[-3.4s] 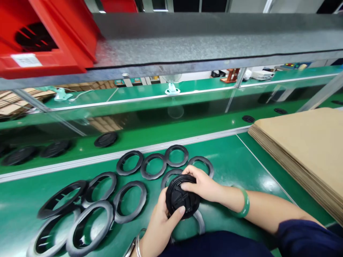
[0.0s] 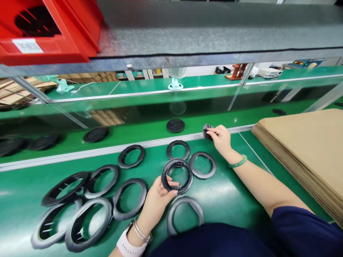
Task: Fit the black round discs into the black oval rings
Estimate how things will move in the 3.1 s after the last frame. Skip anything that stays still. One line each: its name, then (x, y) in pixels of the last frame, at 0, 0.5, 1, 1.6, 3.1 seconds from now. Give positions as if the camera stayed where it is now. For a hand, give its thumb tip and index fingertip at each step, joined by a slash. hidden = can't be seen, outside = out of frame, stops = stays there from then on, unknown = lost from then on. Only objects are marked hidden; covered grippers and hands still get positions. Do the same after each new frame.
black oval ring: (177, 176) (176, 176) (176, 179) (176, 180) (176, 184)
black round disc: (208, 132) (179, 175) (187, 174) (179, 178) (177, 187)
right hand: (209, 130)/(208, 130) (179, 178)/(177, 174) (179, 182)/(177, 178) (179, 183)/(178, 181) (179, 178)/(181, 170)

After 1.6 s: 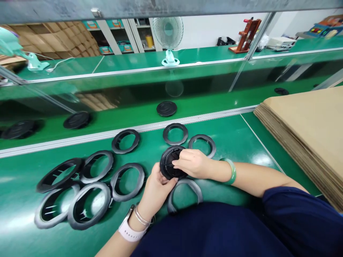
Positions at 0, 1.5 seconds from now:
left hand: (179, 177)/(170, 167) (171, 173)/(168, 162)
right hand: (176, 167)/(175, 165) (176, 162)/(178, 155)

